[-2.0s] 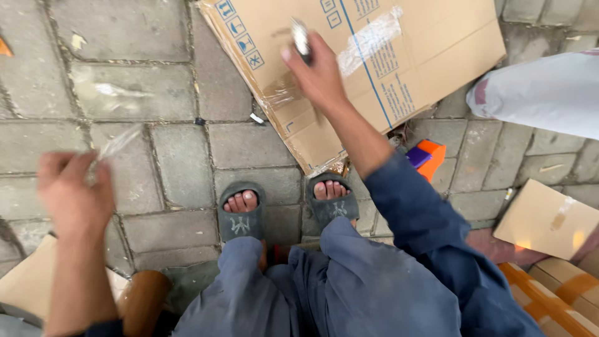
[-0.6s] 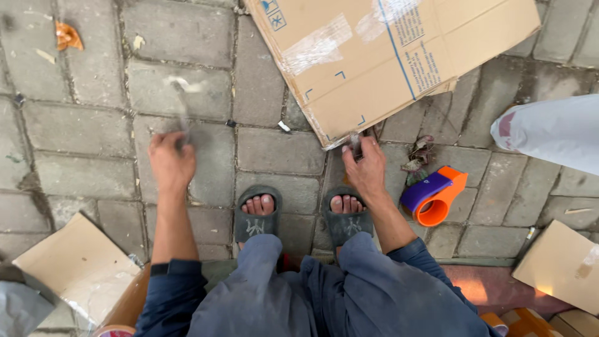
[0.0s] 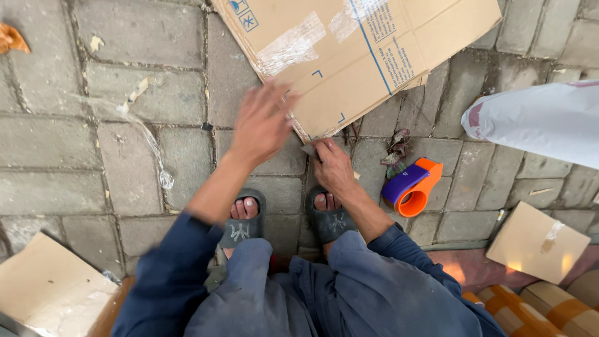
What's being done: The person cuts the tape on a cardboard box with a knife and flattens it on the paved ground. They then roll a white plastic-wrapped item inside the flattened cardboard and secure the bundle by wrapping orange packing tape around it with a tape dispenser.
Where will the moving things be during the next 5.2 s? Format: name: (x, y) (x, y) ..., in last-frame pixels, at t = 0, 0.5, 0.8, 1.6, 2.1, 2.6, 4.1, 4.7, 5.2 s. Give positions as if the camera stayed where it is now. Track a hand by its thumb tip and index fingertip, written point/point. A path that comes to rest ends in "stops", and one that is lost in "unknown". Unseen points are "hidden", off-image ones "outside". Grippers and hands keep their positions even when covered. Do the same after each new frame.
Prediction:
small knife: (312, 151) (330, 154) (337, 147) (344, 130) (368, 158) (346, 113) outside (256, 49) (314, 127)
short crumpled tape strip: (305, 139) (313, 141) (314, 142) (320, 126) (345, 153) (337, 156) stops
left hand: (289, 123)/(292, 98) (316, 135)/(317, 93) (315, 148)/(315, 99) (308, 148)/(318, 98) (295, 123)/(302, 93) (281, 113)/(288, 108) (226, 43)/(211, 4) (232, 47)/(223, 2) (252, 49)/(222, 1)
right hand: (314, 158)/(312, 145) (322, 152)/(325, 150) (328, 142)/(333, 140) (338, 131)/(343, 128) (367, 167)/(361, 147) (336, 122)/(347, 117) (219, 2)/(231, 2) (261, 55)/(271, 59) (318, 135)/(324, 137)

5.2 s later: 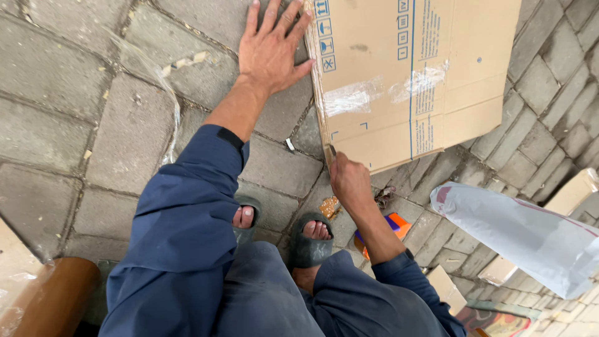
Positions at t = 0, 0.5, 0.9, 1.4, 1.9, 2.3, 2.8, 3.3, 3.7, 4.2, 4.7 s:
small knife: (332, 152) (356, 138) outside (332, 70) (353, 205) (338, 13) (336, 43) (363, 198) (342, 1) (352, 98) (374, 98)
right hand: (334, 161)/(338, 164) (355, 144)/(355, 144) outside (333, 80)/(336, 87) (353, 210)/(355, 204) (336, 15)/(337, 21) (335, 48)/(341, 55) (362, 200)/(364, 199) (339, 2)/(340, 7) (353, 105)/(357, 113) (373, 104)/(371, 109)

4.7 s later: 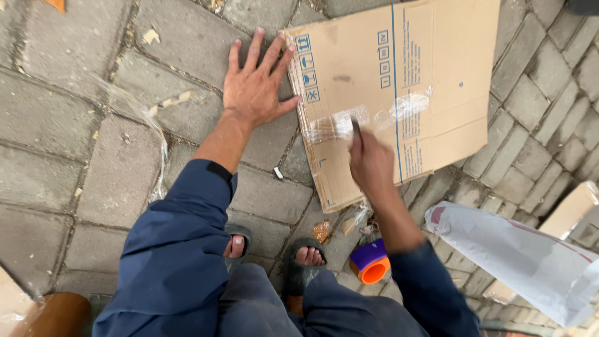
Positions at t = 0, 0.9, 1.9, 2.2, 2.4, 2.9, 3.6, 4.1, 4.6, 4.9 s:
flattened cardboard box: (393, 98) (393, 98) (393, 98) (393, 98) (393, 98) (393, 98) (393, 98) (393, 98) (348, 107) (336, 108)
small knife: (356, 128) (366, 216) (362, 191) (372, 153) (344, 43) (356, 117) (350, 23) (393, 217) (361, 191) (323, 95)
left hand: (300, 100)/(291, 46) (299, 100)/(291, 49) (301, 101)/(292, 48) (299, 100)/(292, 47) (300, 100)/(292, 45) (300, 100)/(292, 46) (300, 102)/(292, 48) (301, 90)/(293, 42) (272, 80)/(255, 35) (278, 64)/(267, 14)
right hand: (355, 134)/(354, 138) (365, 220)/(368, 220) (360, 194)/(363, 196) (370, 157)/(371, 153) (339, 37)/(342, 41) (356, 119)/(359, 126) (345, 13)/(349, 17) (387, 210)/(387, 211) (361, 189)/(356, 187) (322, 106)/(323, 105)

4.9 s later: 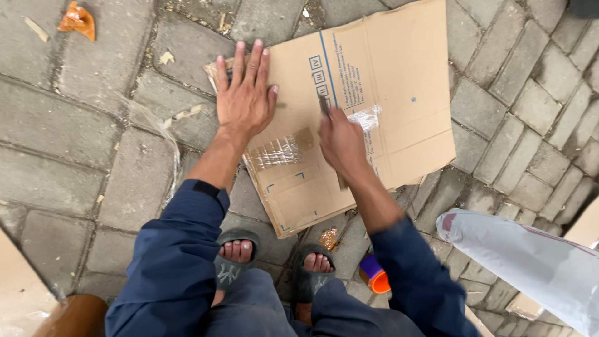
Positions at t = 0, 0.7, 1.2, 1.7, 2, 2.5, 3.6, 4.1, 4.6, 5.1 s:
small knife: (325, 106) (319, 133) (335, 144) (314, 98) (362, 229) (308, 48) (345, 132) (341, 70) (371, 187) (339, 34)
left hand: (282, 79)/(271, 35) (280, 89)/(270, 47) (286, 90)/(277, 47) (286, 92)/(276, 48) (286, 92)/(276, 50) (289, 95)/(275, 49) (289, 93)/(276, 47) stops
right hand: (325, 116)/(325, 116) (320, 142)/(325, 143) (337, 155)/(338, 151) (317, 107)/(319, 109) (361, 229)/(365, 228) (305, 55)/(312, 59) (343, 132)/(346, 130) (337, 75)/(341, 75) (367, 188)/(371, 188) (334, 32)/(340, 35)

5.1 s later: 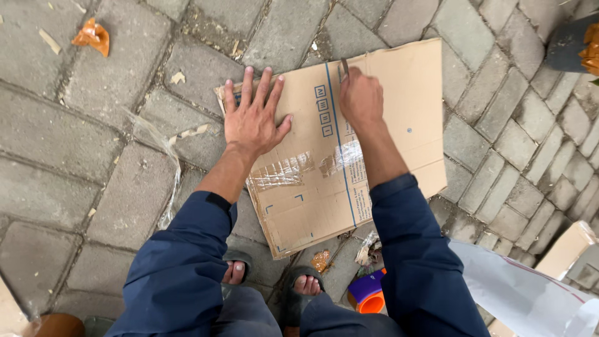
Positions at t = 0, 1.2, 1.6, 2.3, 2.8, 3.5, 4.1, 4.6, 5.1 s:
small knife: (344, 67) (359, 116) (385, 196) (399, 253) (384, 256) (356, 94) (355, 159) (359, 82) (361, 151)
left hand: (293, 114)/(283, 70) (335, 108)/(335, 65) (339, 112)/(335, 69) (337, 111)/(332, 69) (334, 109)/(329, 66) (333, 84)/(330, 38) (329, 90)/(323, 49) (332, 94)/(333, 49) (332, 95)/(334, 51)
right hand: (340, 66)/(345, 69) (356, 121)/(359, 124) (383, 201)/(385, 196) (393, 253)/(395, 245) (379, 248)/(377, 243) (356, 102)/(360, 101) (355, 167)/(360, 162) (358, 92)/(361, 93) (363, 160)/(369, 159)

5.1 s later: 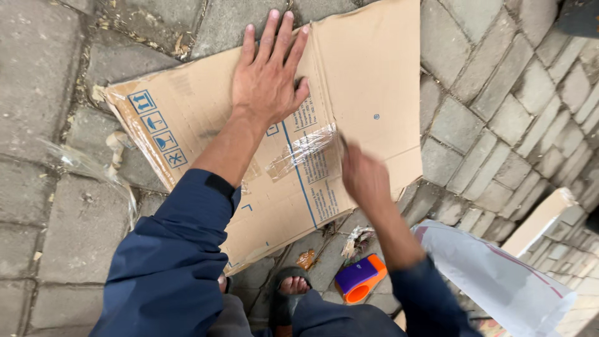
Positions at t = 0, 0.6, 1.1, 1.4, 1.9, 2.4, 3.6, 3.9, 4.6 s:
small knife: (343, 141) (342, 57) (357, 167) (379, 171) (350, 76) (386, 143) (358, 22) (383, 180) (368, 34)
left hand: (306, 81)/(304, 25) (305, 80)/(311, 25) (304, 83)/(311, 30) (304, 84)/(316, 32) (310, 87)/(314, 34) (319, 90)/(317, 34) stops
right hand: (345, 152)/(351, 150) (340, 69)/(344, 69) (358, 173)/(362, 168) (377, 175)/(379, 174) (351, 87)/(355, 86) (384, 155)/(388, 149) (360, 31)/(362, 33) (383, 185)/(386, 183) (370, 47)/(374, 51)

